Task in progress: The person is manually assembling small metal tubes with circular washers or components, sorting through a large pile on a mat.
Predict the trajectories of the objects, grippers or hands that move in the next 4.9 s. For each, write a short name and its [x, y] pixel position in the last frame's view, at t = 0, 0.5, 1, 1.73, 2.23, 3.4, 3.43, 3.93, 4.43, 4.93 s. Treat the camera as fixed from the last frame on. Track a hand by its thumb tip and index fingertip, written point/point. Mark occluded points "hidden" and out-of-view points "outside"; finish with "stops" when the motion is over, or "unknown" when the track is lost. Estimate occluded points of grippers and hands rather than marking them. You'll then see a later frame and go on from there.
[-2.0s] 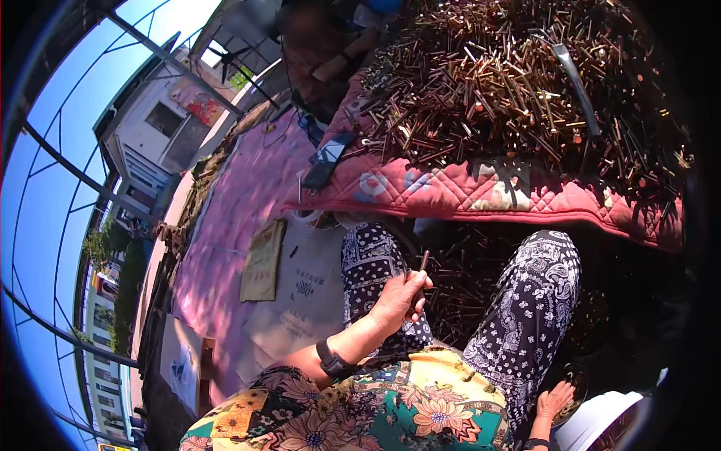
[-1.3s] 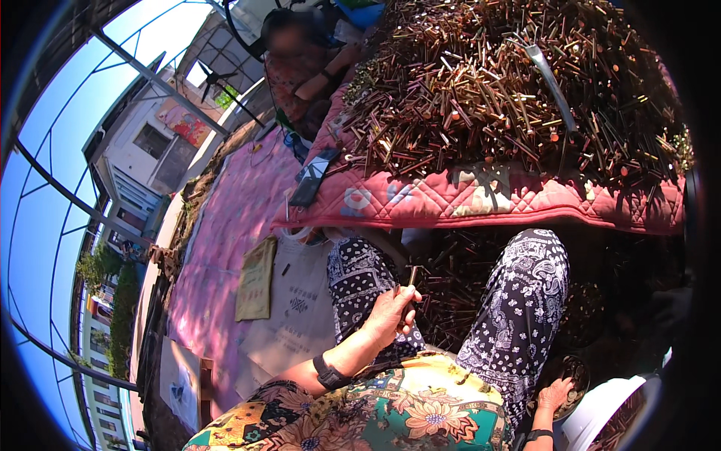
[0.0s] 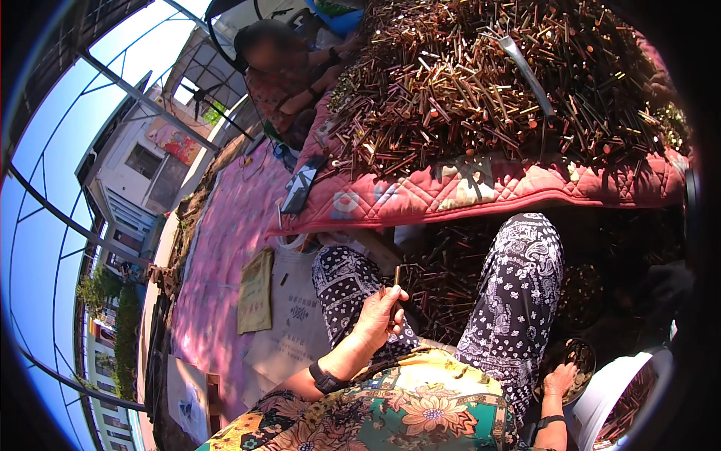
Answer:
metal anchor bolt: [397, 282] [400, 277] [411, 253] [410, 193] [409, 187] [403, 197] [402, 195] [395, 200] [391, 217] [386, 215]
metal sleeve tube: hidden hidden [395, 261] [397, 205] [398, 200] [386, 207] [385, 206] [376, 201] [383, 211] [375, 209]
handful of metal washers: hidden hidden [575, 382] [438, 161] [437, 170] stops
flat metal washer: hidden hidden hidden hidden hidden [414, 189] [415, 188] [392, 206] [395, 220] hidden
left hand: [397, 286]/[404, 298] [401, 282]/[407, 294] [409, 256]/[416, 268] [408, 198]/[423, 206] [405, 189]/[420, 195] [399, 200]/[406, 204] [399, 200]/[406, 204] [382, 198]/[395, 205] [364, 193]/[381, 199] [357, 189]/[377, 200]
right hand: [557, 373]/[559, 372] [569, 366]/[572, 362] [590, 368]/[587, 367] [452, 161]/[456, 153] [459, 145]/[454, 135] [420, 180]/[413, 167] [419, 173]/[416, 163] [393, 198]/[391, 195] [397, 230]/[394, 220] [400, 229]/[396, 217]

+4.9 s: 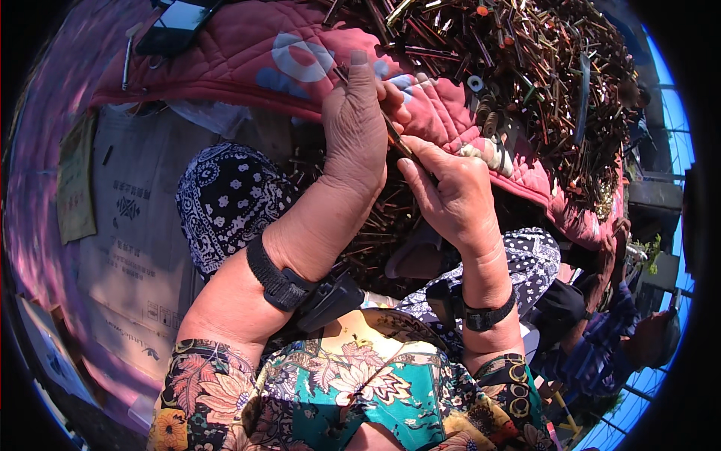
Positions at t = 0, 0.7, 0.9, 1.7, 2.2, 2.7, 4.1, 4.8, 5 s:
metal anchor bolt: [393, 134] [390, 133] [404, 120] [438, 137] [464, 158] [460, 169] [445, 184] hidden hidden
metal sleeve tube: [376, 113] [403, 158] [403, 142] [422, 151] [449, 162] [450, 171] [437, 185] hidden hidden
small metal nut: hidden hidden hidden [471, 120] [479, 154] [477, 166] [455, 185] hidden hidden
left hand: [355, 57]/[383, 97] [391, 104]/[419, 143] [396, 99]/[420, 145] [420, 129]/[435, 160] [443, 152]/[443, 183] [442, 170]/[431, 188] [432, 188]/[421, 188] [437, 100]/[442, 88] [427, 59]/[426, 57]
right hand: [403, 166]/[404, 144] [509, 115]/[502, 99] [455, 81]/[460, 69] [475, 121]/[465, 104] [483, 157]/[474, 145] [478, 169]/[471, 164] [453, 191]/[454, 195] [531, 109]/[541, 105] [525, 97]/[533, 86]

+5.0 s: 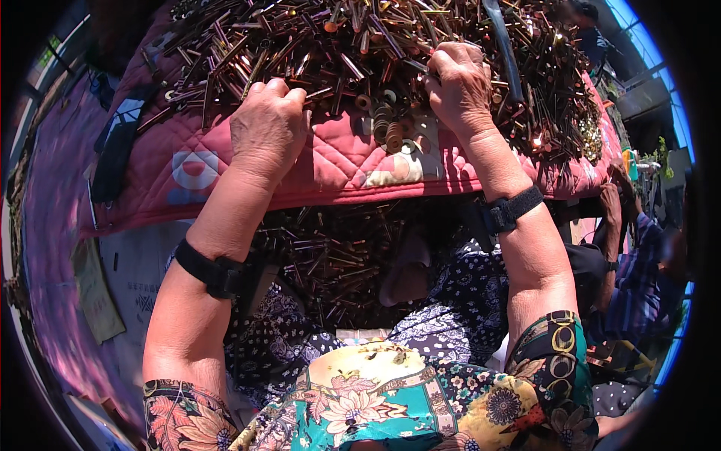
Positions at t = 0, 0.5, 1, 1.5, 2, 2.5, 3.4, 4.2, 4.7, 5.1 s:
metal sleeve tube: hidden [268, 111] [359, 126] [396, 152] [403, 151] [389, 146] [323, 134] [289, 177] [285, 202] [308, 194]
metal anchor bolt: hidden [454, 68] [436, 100] [409, 139] [427, 159] [409, 159] [359, 155] [286, 158] [291, 177] [319, 173]
small metal nut: hidden hidden hidden hidden hidden hidden hidden hidden [340, 115] [333, 151]
left hand: [298, 105]/[297, 104] [266, 107]/[272, 104] [374, 141]/[356, 119] [382, 157]/[385, 139] [399, 159]/[388, 145] [395, 150]/[388, 150] [295, 101]/[334, 131] [300, 168]/[324, 195] [272, 186]/[304, 205] [300, 178]/[321, 198]
right hand: [431, 78]/[431, 62] [451, 69]/[457, 62] [440, 109]/[431, 101] [420, 151]/[413, 141] [438, 165]/[429, 156] [423, 171]/[415, 153] [382, 171]/[375, 152] [335, 100]/[342, 94] [349, 97]/[362, 93] [334, 150]/[325, 147]

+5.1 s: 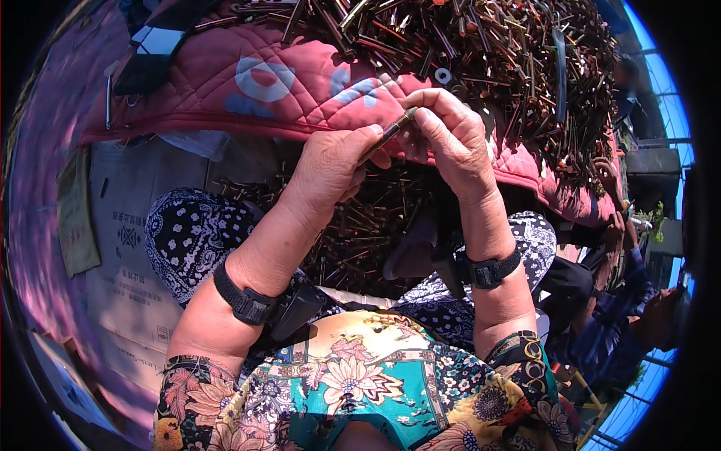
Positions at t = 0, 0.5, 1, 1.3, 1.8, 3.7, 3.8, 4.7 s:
metal sleeve tube: [375, 145] [397, 147] [399, 164] [400, 170] [400, 170] hidden hidden hidden
metal anchor bolt: [393, 129] [410, 142] [408, 163] [408, 169] [408, 169] hidden hidden hidden
small metal nut: [413, 112] [425, 135] [417, 160] [418, 167] [418, 167] hidden hidden hidden
metal anchor bolt: hidden hidden hidden hidden hidden [473, 123] [472, 125] [430, 123]
left hand: [373, 127]/[386, 154] [390, 142]/[382, 173] [395, 164]/[376, 179] [394, 168]/[376, 183] [394, 168]/[376, 186] [412, 167]/[410, 159] [411, 168]/[409, 159] [432, 146]/[432, 147]
right hand: [417, 111]/[405, 105] [433, 134]/[419, 130] [417, 146]/[423, 162] [422, 149]/[420, 178] [416, 160]/[418, 180] [496, 133]/[484, 128] [494, 136]/[480, 129] [438, 142]/[437, 137]

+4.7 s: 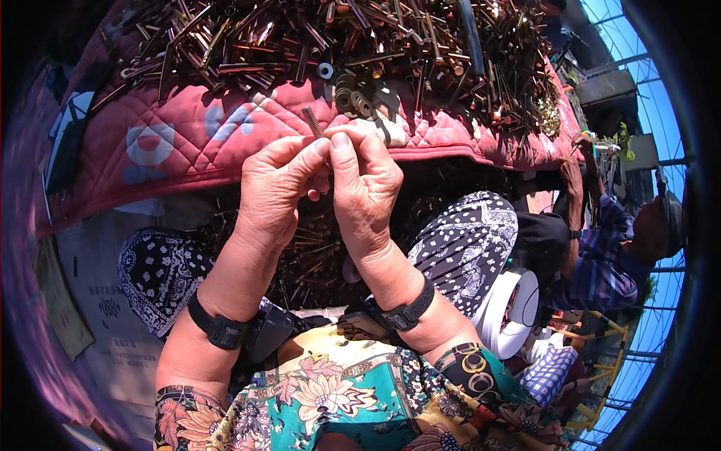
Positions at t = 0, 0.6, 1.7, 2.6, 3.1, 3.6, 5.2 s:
metal anchor bolt: [314, 126] [256, 132] [263, 132] [256, 130] [249, 136] [206, 140] [219, 135]
metal anchor bolt: hidden hidden [406, 120] [397, 107] [405, 124] [269, 136] [230, 133]
left hand: [322, 149]/[326, 149] [292, 148]/[300, 144] [300, 154]/[306, 150] [295, 153]/[292, 137] [286, 142]/[296, 142] [259, 129]/[270, 131] [268, 150]/[263, 143]
right hand: [327, 143]/[327, 138] [432, 66]/[434, 57] [430, 132]/[433, 124] [415, 108]/[409, 106] [411, 137]/[399, 113] [277, 148]/[272, 122] [404, 111]/[403, 107]

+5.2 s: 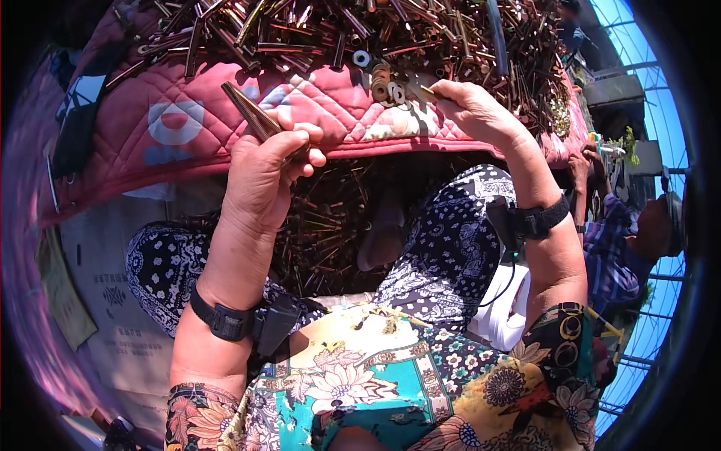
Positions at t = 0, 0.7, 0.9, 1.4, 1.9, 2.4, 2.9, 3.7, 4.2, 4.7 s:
metal anchor bolt: [247, 114] [243, 115] [245, 114] [247, 114] [251, 122] [246, 114] [245, 116] [250, 122] [239, 123] [265, 131]
metal anchor bolt: [259, 113] [254, 113] [256, 113] [258, 110] [261, 117] [255, 110] [253, 112] [259, 116] [251, 123] [274, 133]
metal anchor bolt: [427, 91] [405, 91] [412, 98] [323, 133] [261, 106] [262, 106] [260, 110] [264, 111] [252, 110] [282, 112]
metal anchor bolt: hidden hidden hidden hidden hidden outside [421, 99] [417, 99] [411, 98] [398, 135]
left hand: [299, 132]/[294, 124] [297, 127]/[305, 116] [298, 125]/[306, 117] [317, 106]/[326, 114] [305, 112]/[316, 109] [296, 109]/[303, 109] [294, 113]/[296, 113] [308, 133]/[304, 110] [293, 120]/[301, 111] [323, 124]/[329, 118]
right hand: [431, 100]/[428, 95] [424, 96]/[412, 85] [426, 106]/[410, 84] [348, 135]/[327, 112] [393, 5]/outside outside [434, 104]/[423, 92] [442, 116]/[416, 99] [441, 98]/[428, 98] [407, 148]/[401, 128]

